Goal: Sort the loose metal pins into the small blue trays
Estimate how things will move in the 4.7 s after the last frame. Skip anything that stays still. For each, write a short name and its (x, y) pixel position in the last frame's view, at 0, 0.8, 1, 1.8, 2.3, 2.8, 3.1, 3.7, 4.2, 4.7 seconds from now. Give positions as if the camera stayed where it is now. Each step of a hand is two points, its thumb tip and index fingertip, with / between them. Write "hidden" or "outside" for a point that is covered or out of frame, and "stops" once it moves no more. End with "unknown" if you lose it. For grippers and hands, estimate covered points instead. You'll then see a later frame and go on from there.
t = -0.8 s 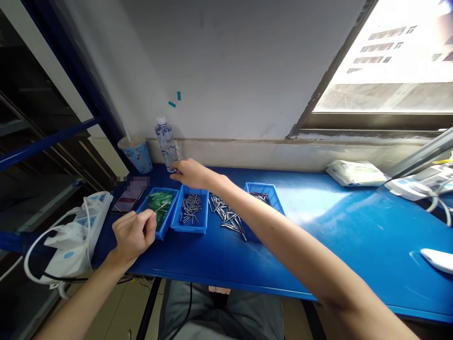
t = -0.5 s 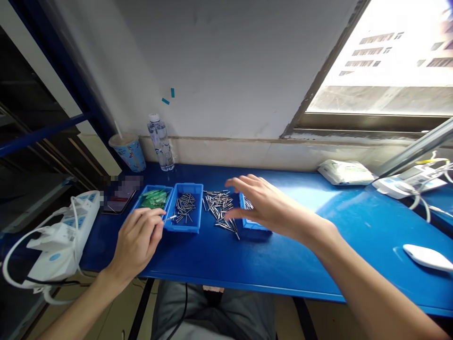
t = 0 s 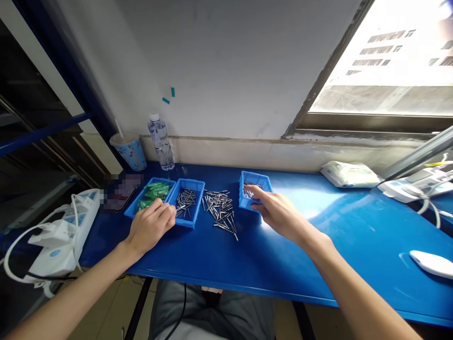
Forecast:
blue tray of green parts: (151, 196) (147, 193) (147, 193) (155, 185) (154, 185) (162, 183) (163, 182) stops
blue tray of thin dark pins: (186, 201) (179, 200) (178, 199) (186, 190) (185, 190) (193, 188) stops
blue tray of shiny metal parts: (254, 191) (217, 173) (218, 177) (220, 191) stops
pile of loose metal pins: (221, 210) (221, 210) (221, 210) (223, 234) (231, 230) (212, 234) (217, 225) (225, 227) (228, 225) (217, 230)
metal pin with sleeve: (180, 208) (170, 197) (170, 194) (180, 185) hidden hidden hidden hidden hidden hidden
left hand: (173, 208)/(172, 214) (164, 201)/(164, 206) (163, 198)/(164, 204) (174, 187)/(174, 194) (175, 187)/(175, 194) (186, 187)/(186, 194) (187, 186)/(187, 191) stops
right hand: (257, 204)/(243, 190) (218, 185)/(208, 182) (219, 192)/(209, 189) (206, 203)/(205, 194) (191, 230)/(201, 212) (209, 221)/(211, 227) (211, 229)/(207, 212) (203, 222)/(207, 211) (203, 220)/(208, 207) (208, 212)/(209, 209)

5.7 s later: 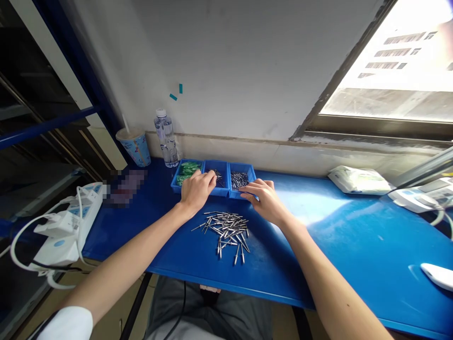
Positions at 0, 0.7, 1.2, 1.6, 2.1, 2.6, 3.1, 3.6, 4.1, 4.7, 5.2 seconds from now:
pile of loose metal pins: (229, 230) (229, 230) (212, 228) (215, 218) (219, 222) stops
left hand: (214, 177)/(213, 182) (211, 194)/(210, 201) (206, 188)/(206, 195) (207, 189)/(207, 195) (218, 194)/(217, 198) (222, 196)/(222, 198) (220, 194)/(219, 197) (220, 196)/(219, 199) stops
right hand: (241, 192)/(236, 192) (225, 291)/(208, 225) (195, 245)/(194, 212) (193, 227)/(195, 206) (232, 190)/(232, 191) (223, 200)/(222, 201) (222, 193)/(225, 202) (227, 195)/(220, 197) (226, 195)/(221, 197) (223, 199)/(221, 197) (225, 195)/(224, 198)

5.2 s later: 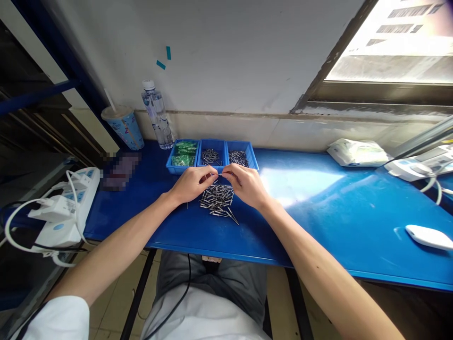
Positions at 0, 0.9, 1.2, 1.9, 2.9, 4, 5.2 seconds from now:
left hand: (219, 177)/(217, 180) (218, 176)/(217, 178) (219, 177)/(218, 180) (219, 178)/(218, 180) (216, 175)/(215, 179) (213, 181)/(212, 182) (200, 198)/(201, 194)
right hand: (223, 173)/(222, 176) (223, 174)/(221, 178) (223, 174)/(222, 181) (223, 174)/(221, 180) (242, 159)/(237, 164) (220, 182)/(215, 183) (219, 182)/(217, 184)

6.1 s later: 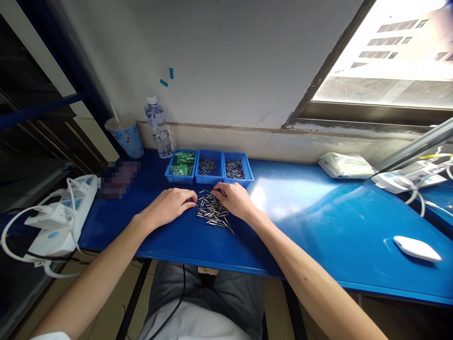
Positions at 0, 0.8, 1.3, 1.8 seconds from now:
left hand: (197, 202)/(196, 205) (210, 187)/(206, 188) (213, 186)/(209, 190) (220, 196)/(217, 198)
right hand: (212, 191)/(213, 193) (216, 199)/(224, 217) (213, 275)/(207, 277) (211, 275)/(207, 279)

